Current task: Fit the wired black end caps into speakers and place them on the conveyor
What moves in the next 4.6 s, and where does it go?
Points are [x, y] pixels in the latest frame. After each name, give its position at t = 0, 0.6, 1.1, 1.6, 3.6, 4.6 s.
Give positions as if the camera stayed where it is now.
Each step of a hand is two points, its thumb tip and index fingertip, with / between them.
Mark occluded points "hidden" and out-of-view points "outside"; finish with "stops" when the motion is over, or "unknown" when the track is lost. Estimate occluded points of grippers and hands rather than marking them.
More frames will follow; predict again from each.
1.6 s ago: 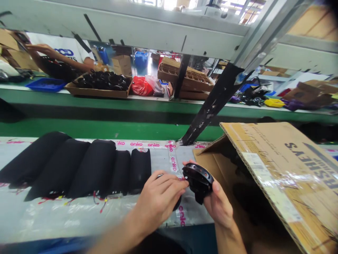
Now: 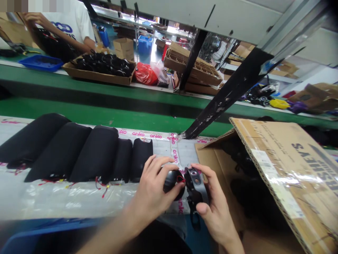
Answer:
black cylindrical speaker: [173, 185] [167, 190] [170, 186] [182, 195] [154, 89] [154, 89]
black end cap with strap: [195, 188] [176, 191] [174, 183] [187, 193] [158, 73] [158, 73]
black cylindrical speaker: hidden hidden hidden hidden [166, 187] [172, 175]
left hand: [180, 179]/[180, 173] [170, 181]/[178, 179] [165, 174]/[176, 165] [158, 173]/[169, 164] [161, 196]/[189, 184] [177, 188]/[174, 154]
right hand: [197, 209]/[192, 167] [176, 208]/[187, 172] [177, 196]/[188, 169] [183, 190]/[181, 177] [221, 186]/[223, 174] [225, 191]/[226, 180]

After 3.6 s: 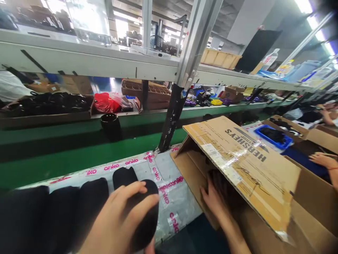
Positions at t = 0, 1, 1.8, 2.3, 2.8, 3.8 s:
black cylindrical speaker: [144, 214] [154, 198] [155, 200] [156, 197] [155, 197] [160, 197]
black end cap with strap: hidden [206, 183] [181, 184] [173, 190] [182, 182] [179, 189]
left hand: [142, 227]/[161, 199] [163, 208]/[150, 176] [162, 196]/[164, 190] [163, 187]/[166, 186] [165, 186]/[166, 188] [168, 186]/[169, 190]
right hand: [202, 184]/[200, 173] [206, 188]/[204, 177] [190, 176]/[170, 178] [172, 192]/[168, 177] [194, 182]/[179, 171] [186, 198]/[177, 173]

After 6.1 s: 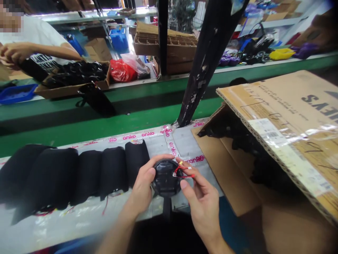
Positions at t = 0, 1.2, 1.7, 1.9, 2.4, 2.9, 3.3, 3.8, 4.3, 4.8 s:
black cylindrical speaker: [164, 181] [125, 165] [107, 93] [96, 104] stops
black end cap with strap: [167, 178] [116, 162] [98, 79] [81, 87] stops
black cylindrical speaker: hidden hidden hidden hidden [147, 202] [173, 178] [173, 182] [171, 184] [172, 184] [169, 185]
left hand: [156, 165]/[172, 159] [58, 194]/[48, 174] unknown
right hand: [182, 178]/[179, 171] [159, 159]/[165, 145] [129, 103]/[132, 99] [138, 117]/[141, 113] [210, 143]/[211, 140] [206, 175]/[200, 165] [171, 189]/[179, 165] [189, 178]/[185, 165] [172, 165]/[170, 171] [177, 167]/[176, 172]

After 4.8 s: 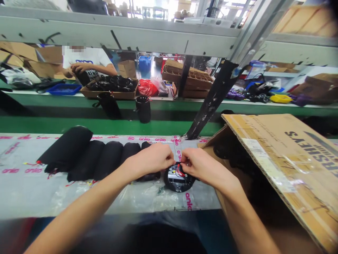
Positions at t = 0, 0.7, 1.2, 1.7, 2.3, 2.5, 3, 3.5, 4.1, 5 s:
right hand: [186, 165]/[186, 167] [185, 163]/[184, 168] [184, 162]/[184, 167] [186, 163]/[184, 166] [185, 163]/[182, 166] [185, 163]/[182, 166] [182, 164]/[180, 169] [187, 167]/[180, 164] [191, 189]/[192, 164] [185, 199]/[181, 197]

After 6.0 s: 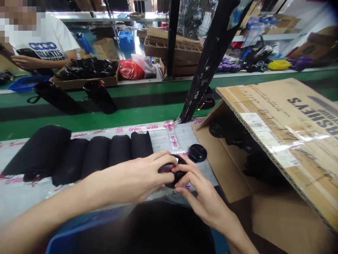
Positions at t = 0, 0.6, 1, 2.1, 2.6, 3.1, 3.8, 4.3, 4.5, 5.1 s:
left hand: [161, 186]/[173, 187] [168, 182]/[167, 186] [168, 181]/[168, 188] [167, 194]/[171, 191] [166, 188]/[172, 188] [166, 188]/[167, 196] [167, 189]/[169, 195] [171, 190]/[171, 197] [171, 190]/[169, 198] [169, 190]/[165, 198]
right hand: [179, 187]/[177, 189] [176, 185]/[175, 189] [182, 192]/[177, 195] [181, 191]/[176, 186] [184, 188]/[179, 188] [182, 194]/[175, 195] [183, 189]/[182, 194] [182, 189]/[178, 189] [186, 189]/[178, 191] [177, 193]/[174, 197]

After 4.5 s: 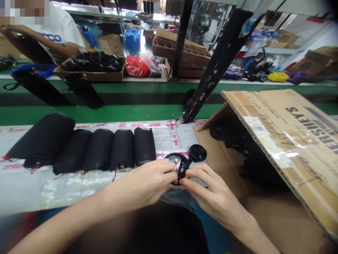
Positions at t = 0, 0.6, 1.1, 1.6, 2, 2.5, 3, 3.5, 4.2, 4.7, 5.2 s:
black end cap with strap: [198, 153] [198, 153] [198, 153] [194, 151] [192, 161] [201, 157] [203, 164] [202, 166] [200, 149] [202, 160] [204, 161]
left hand: [174, 183]/[172, 191] [172, 182]/[168, 190] [186, 194]/[164, 157] [165, 178]/[180, 147] [175, 166]/[178, 156] [180, 161]/[173, 163] [177, 162]/[181, 161] [186, 158]/[182, 161] [183, 159]/[190, 161] [185, 157]/[191, 159] [185, 160]/[189, 163]
right hand: [188, 183]/[181, 184] [179, 186]/[176, 190] [190, 183]/[181, 178] [189, 159]/[188, 142] [198, 173]/[184, 153] [206, 154]/[192, 147] [215, 159]/[190, 149] [214, 165]/[192, 151] [212, 147]/[188, 135] [203, 170]/[198, 142] [212, 169]/[195, 142]

